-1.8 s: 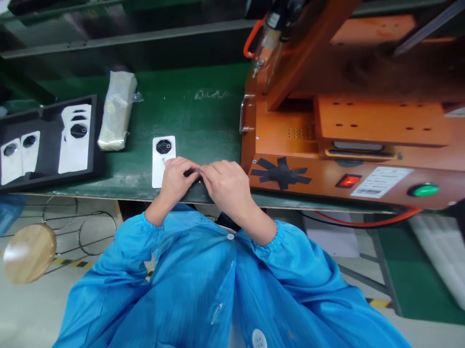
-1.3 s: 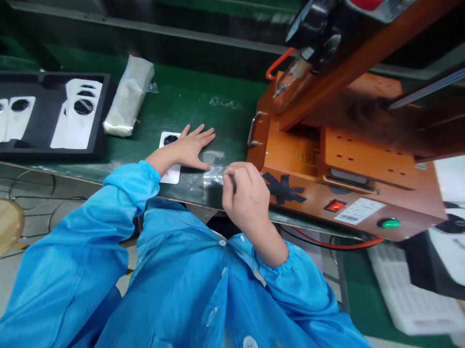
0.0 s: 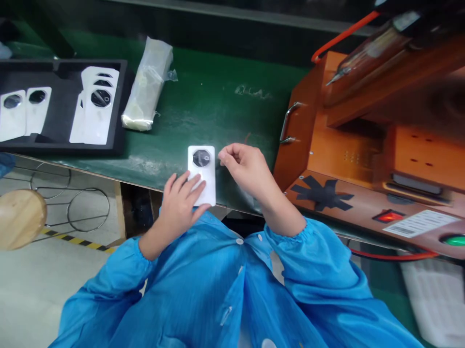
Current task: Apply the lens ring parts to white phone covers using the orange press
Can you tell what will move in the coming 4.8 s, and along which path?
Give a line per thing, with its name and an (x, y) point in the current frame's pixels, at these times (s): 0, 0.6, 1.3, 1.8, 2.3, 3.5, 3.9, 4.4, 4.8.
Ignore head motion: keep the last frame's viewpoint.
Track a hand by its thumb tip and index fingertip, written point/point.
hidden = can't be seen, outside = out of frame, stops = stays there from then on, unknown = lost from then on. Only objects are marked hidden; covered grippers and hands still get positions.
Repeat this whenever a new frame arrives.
white phone cover with black lens ring: (202, 175) (206, 177) (206, 176) (206, 176) (205, 176) (463, 163) (443, 142) (377, 152) (405, 142)
white phone cover with black lens ring: hidden hidden hidden hidden hidden outside (347, 225) (302, 234) (339, 257)
small clear lens film: (215, 159) (206, 161) (205, 160) (203, 160) (204, 160) hidden hidden hidden hidden
left hand: (208, 201)/(206, 182) (216, 206)/(212, 186) (215, 206)/(211, 185) (215, 205)/(210, 186) (211, 206)/(209, 184) outside (330, 229)/(295, 226) (286, 233)/(269, 235) (301, 249)/(286, 250)
right hand: (221, 154)/(220, 162) (213, 156)/(214, 163) (214, 158)/(214, 163) (215, 158)/(214, 163) (214, 175)/(215, 169) (461, 196)/(426, 173) (425, 179)/(394, 156) (367, 117)/(392, 106) (422, 122)/(438, 101)

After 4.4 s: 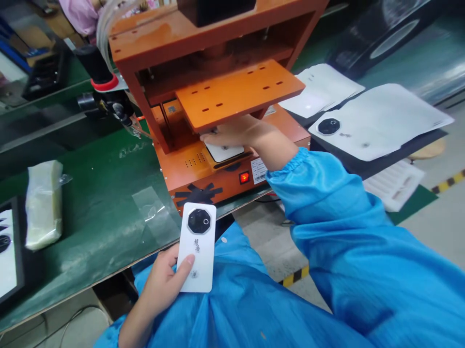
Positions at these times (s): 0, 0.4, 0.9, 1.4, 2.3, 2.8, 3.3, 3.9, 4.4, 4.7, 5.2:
white phone cover with black lens ring: (222, 147) (219, 140) (219, 138) (223, 140) (223, 140) hidden hidden hidden hidden hidden hidden
white phone cover with black lens ring: (197, 247) (226, 246) (220, 234) (210, 224) (235, 232) (365, 122) (325, 144) hidden hidden hidden hidden
clear film backing sheet: (153, 213) (153, 213) (153, 213) (153, 213) (153, 213) (153, 213) (153, 213) (157, 226) (148, 239) (146, 234) (147, 258)
left hand: (195, 251)/(199, 255) (214, 254)/(211, 261) (208, 239)/(207, 246) (199, 231)/(199, 240) (218, 240)/(227, 232) (133, 246)/(122, 223) (135, 237)/(140, 234) (141, 253)/(158, 257) (128, 241)/(140, 237) (144, 250)/(150, 247) (142, 276)/(149, 267)
right hand: (200, 134)/(206, 122) (214, 129)/(213, 115) (217, 158)/(216, 146) (275, 179)/(275, 157) (232, 243)/(226, 232) (409, 92)/(395, 105) (306, 177)/(316, 165) (181, 268)/(166, 268) outside/(164, 305) (144, 253)/(136, 249) (143, 262)/(139, 268)

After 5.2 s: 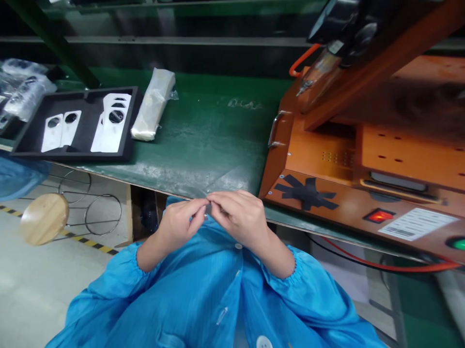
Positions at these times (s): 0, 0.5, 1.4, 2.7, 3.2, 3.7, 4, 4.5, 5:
white phone cover with black lens ring: (112, 130) (112, 130) (112, 130) (133, 147) (203, 186) stops
clear film backing sheet: (209, 198) (203, 202) (128, 225) hidden hidden hidden hidden hidden hidden
small clear lens film: hidden (202, 203) (204, 198) (217, 178) (207, 170) (195, 172) stops
left hand: (203, 208)/(210, 206) (197, 209)/(202, 209) (131, 203)/(127, 202) (124, 138)/(120, 133) (198, 195)/(196, 187) (199, 203)/(195, 190) stops
right hand: (215, 200)/(208, 202) (208, 201)/(202, 206) (210, 200)/(210, 201) (225, 170)/(229, 180) (208, 165)/(213, 175) (198, 171)/(202, 176) stops

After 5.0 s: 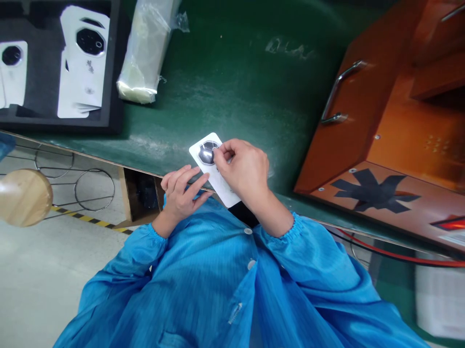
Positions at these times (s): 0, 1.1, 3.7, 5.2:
white phone cover with black lens ring: (216, 170) (381, 259) outside hidden
left hand: (210, 192)/(207, 176) (356, 166)/(366, 152) (316, 234)/(292, 236) (390, 264)/(381, 265)
right hand: (218, 151)/(219, 157) (388, 300)/(390, 288) outside (371, 244)/(344, 229)

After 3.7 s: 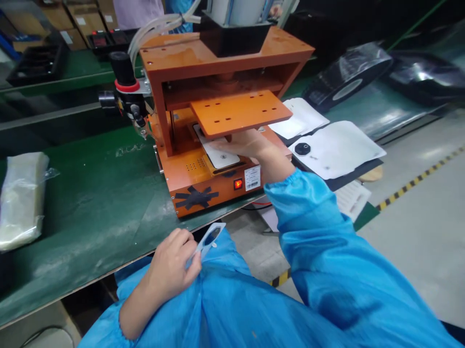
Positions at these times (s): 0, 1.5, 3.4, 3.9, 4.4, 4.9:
white phone cover with black lens ring: (209, 242) (333, 156) hidden hidden hidden hidden
white phone cover with black lens ring: hidden hidden outside outside (91, 257) (115, 237)
clear film backing sheet: hidden hidden hidden hidden (124, 205) (162, 215)
left hand: (196, 249)/(192, 260) (225, 239)/(231, 241) outside outside (82, 273)/(89, 260) (117, 246)/(118, 236)
right hand: (219, 139)/(222, 130) (241, 224)/(232, 222) (157, 256)/(145, 258) (39, 233)/(39, 234) (138, 228)/(129, 228) (191, 244)/(170, 233)

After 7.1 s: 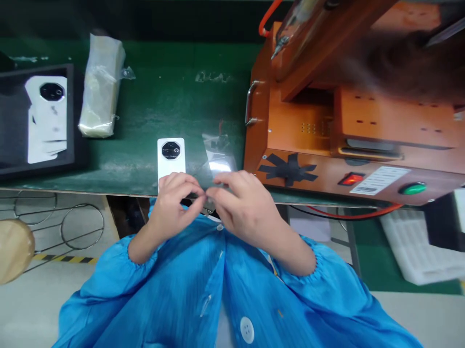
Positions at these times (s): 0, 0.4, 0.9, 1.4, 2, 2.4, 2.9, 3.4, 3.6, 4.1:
white phone cover with black lens ring: (171, 165) (171, 165) (173, 170) (173, 170) (173, 170) (174, 170) (174, 171) (179, 188) (264, 217) (442, 143)
clear film backing sheet: (219, 160) (216, 149) (216, 149) (216, 149) (216, 149) (216, 149) (216, 149) (216, 149) hidden hidden
small clear lens film: (205, 194) (182, 174) (172, 148) (172, 152) (173, 152) (172, 152) (172, 153) hidden hidden hidden
left hand: (201, 195)/(200, 200) (170, 179)/(172, 186) (177, 191)/(170, 174) (178, 190)/(169, 172) (177, 191)/(169, 171) (178, 191)/(170, 173) (178, 191)/(170, 173) (166, 151)/(168, 142) (324, 153)/(331, 121) (439, 46)/(446, 35)
right hand: (217, 196)/(207, 193) (181, 170)/(192, 178) (180, 145)/(185, 155) (179, 151)/(182, 159) (181, 152)/(182, 159) (182, 152)/(182, 158) (180, 151)/(184, 147) (190, 210)/(186, 202) (298, 249)/(274, 232) (463, 181)/(464, 154)

